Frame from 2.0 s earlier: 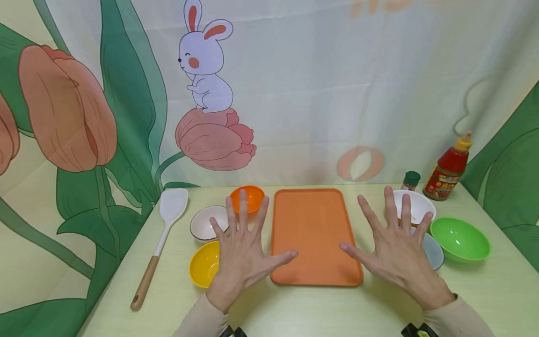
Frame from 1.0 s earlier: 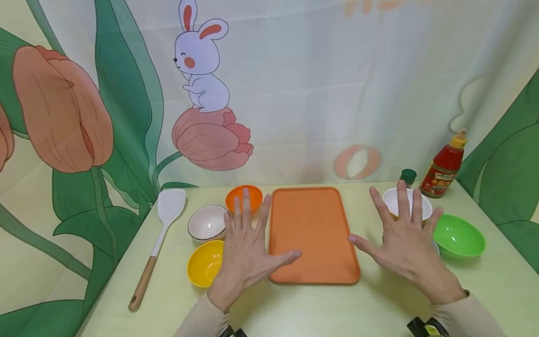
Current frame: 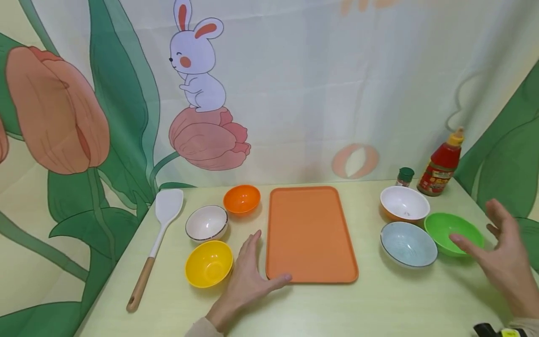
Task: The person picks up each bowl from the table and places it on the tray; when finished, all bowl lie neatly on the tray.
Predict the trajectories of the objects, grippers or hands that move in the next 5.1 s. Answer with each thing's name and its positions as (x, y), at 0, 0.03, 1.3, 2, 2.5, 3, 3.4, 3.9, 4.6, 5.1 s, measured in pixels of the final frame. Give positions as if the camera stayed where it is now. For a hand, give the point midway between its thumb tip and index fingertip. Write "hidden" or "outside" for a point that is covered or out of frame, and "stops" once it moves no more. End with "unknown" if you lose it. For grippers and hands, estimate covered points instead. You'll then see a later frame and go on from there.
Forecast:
green plastic bowl: (453, 234) (453, 234) (464, 228) (419, 182) (362, 165) (310, 164) (288, 163) (283, 174) (281, 189) (281, 189)
right hand: (455, 213) (454, 214) (452, 222) (411, 179) (357, 163) (311, 163) (289, 163) (283, 173) (282, 187) (284, 168)

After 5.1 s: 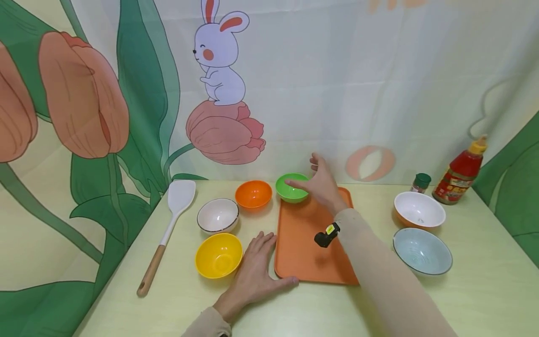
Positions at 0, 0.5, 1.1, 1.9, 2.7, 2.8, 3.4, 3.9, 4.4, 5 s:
light blue ceramic bowl: (423, 252) (423, 252) (423, 252) (423, 252) (423, 252) (423, 252) (424, 251) (425, 251) (422, 252) (399, 235)
right hand: (298, 166) (313, 141) (381, 120) (452, 167) (429, 230) (426, 233) (414, 244) (414, 243) (411, 245) (391, 230)

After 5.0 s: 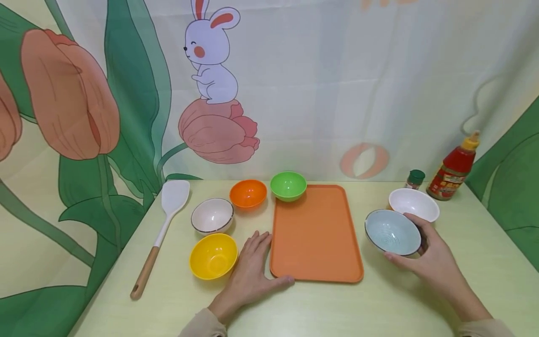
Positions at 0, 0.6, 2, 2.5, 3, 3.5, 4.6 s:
light blue ceramic bowl: (392, 233) (352, 195) (326, 186) stops
right hand: (385, 227) (348, 194) (325, 185) (330, 181) (354, 175) (401, 175) (410, 203)

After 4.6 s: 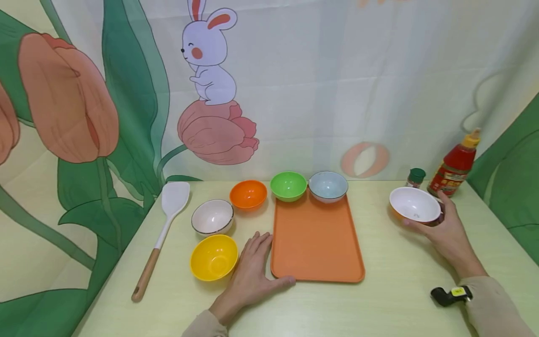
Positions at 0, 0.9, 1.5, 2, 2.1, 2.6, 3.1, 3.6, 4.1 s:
orange bowl with white inside: (414, 206) (412, 204) (378, 186) (339, 181) (332, 182) (306, 187) (314, 188) (328, 199) (335, 210)
right hand: (411, 202) (404, 201) (374, 186) (337, 182) (330, 182) (309, 188) (315, 189) (328, 197) (333, 209)

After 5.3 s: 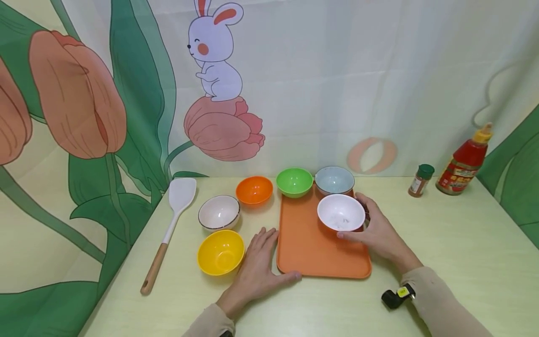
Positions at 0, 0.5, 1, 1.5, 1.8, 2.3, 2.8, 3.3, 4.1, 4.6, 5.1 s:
right hand: (341, 208) (352, 193) (374, 188) (373, 222) (361, 238) (353, 243) stops

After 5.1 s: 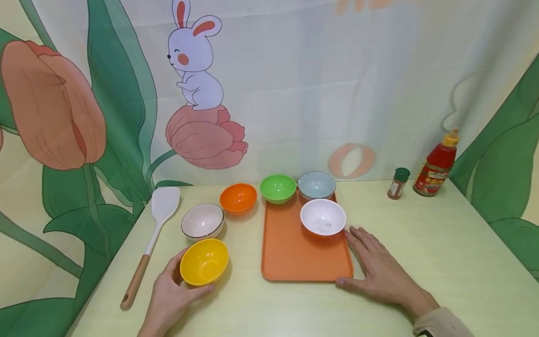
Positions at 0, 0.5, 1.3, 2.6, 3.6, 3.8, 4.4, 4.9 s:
yellow plastic bowl: (205, 262) (207, 261) (254, 241) (278, 218) stops
left hand: (208, 257) (210, 255) (253, 236) (274, 214) (265, 194) (258, 189) (223, 178) (196, 186)

